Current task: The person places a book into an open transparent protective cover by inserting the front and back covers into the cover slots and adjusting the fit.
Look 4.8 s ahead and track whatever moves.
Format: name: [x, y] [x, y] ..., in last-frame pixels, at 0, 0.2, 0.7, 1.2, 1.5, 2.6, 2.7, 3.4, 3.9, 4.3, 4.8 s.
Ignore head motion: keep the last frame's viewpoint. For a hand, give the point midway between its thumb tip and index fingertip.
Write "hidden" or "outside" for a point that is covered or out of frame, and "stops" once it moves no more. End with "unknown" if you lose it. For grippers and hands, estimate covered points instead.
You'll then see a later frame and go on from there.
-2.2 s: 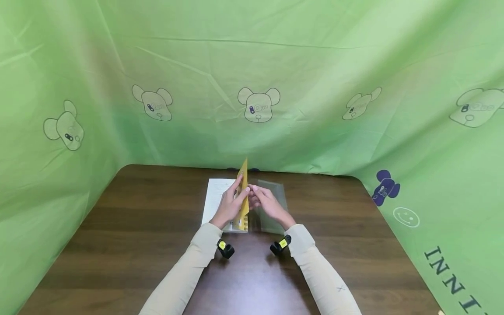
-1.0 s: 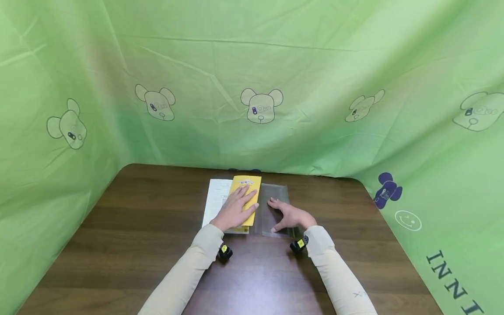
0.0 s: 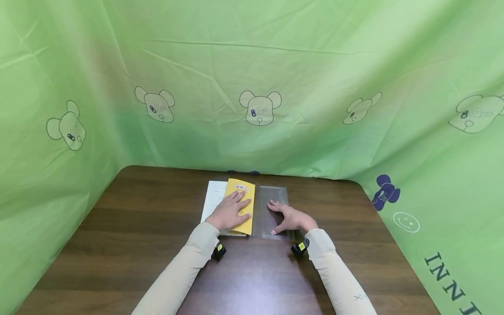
left hand: [255, 208] [256, 210] [260, 213] [262, 214] [264, 214] [267, 216] stops

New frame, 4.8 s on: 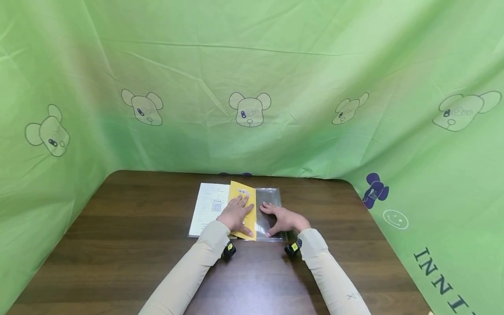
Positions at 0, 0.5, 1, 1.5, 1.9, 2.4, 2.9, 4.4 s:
yellow paperback book: [225, 210] [227, 210] [228, 211] [231, 211] [233, 212] stops

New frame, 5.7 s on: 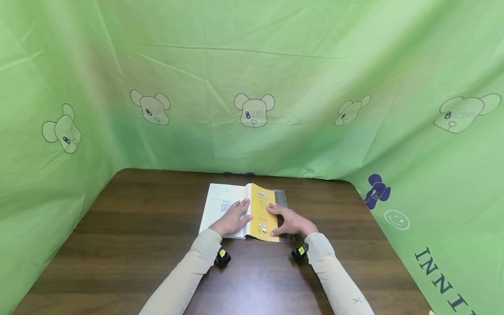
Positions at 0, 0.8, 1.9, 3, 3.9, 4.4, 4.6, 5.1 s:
yellow paperback book: [243, 212] [244, 212] [244, 211] [243, 208] [232, 208] [229, 210] [229, 210] [224, 209]
transparent plastic book cover: [277, 214] [277, 214] [275, 214] [269, 205] [249, 201] [236, 206] [234, 206] [224, 209]
left hand: [255, 210] [259, 215] [259, 214] [251, 207] [252, 195] [239, 191] [230, 194] [212, 205]
right hand: [274, 222] [272, 223] [288, 210] [276, 196] [255, 187] [244, 193] [241, 198] [246, 195]

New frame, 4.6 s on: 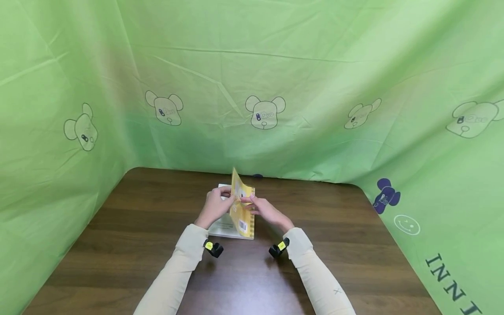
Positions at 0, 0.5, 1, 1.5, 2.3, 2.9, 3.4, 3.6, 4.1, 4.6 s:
yellow paperback book: [238, 210] [233, 209] [233, 210] [238, 209] [242, 209] [243, 210] [248, 211] [253, 209] [253, 208] [250, 204]
transparent plastic book cover: [243, 207] [233, 209] [233, 210] [238, 209] [242, 209] [243, 210] [248, 211] [253, 209] [253, 208] [250, 204]
left hand: [239, 194] [221, 204] [220, 213] [225, 212] [228, 215] [228, 217] [235, 218] [237, 220] [240, 215] [255, 200]
right hand: [250, 198] [255, 196] [260, 198] [263, 201] [262, 202] [265, 198] [270, 198] [272, 194] [274, 192] [272, 186]

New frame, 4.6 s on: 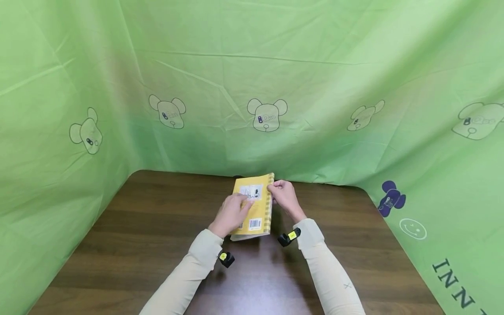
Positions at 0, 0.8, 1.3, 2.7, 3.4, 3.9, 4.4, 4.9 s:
yellow paperback book: [252, 207] [254, 190] [255, 196] [256, 198] [256, 205] [255, 207] [255, 211] hidden
transparent plastic book cover: [252, 207] [254, 190] [255, 196] [256, 198] [256, 205] [255, 207] [255, 211] hidden
left hand: [257, 203] [264, 205] [258, 198] [242, 197] [240, 205] [240, 207] [240, 209] unknown
right hand: [274, 188] [269, 180] [269, 178] [283, 182] [280, 190] [279, 193] [278, 197] unknown

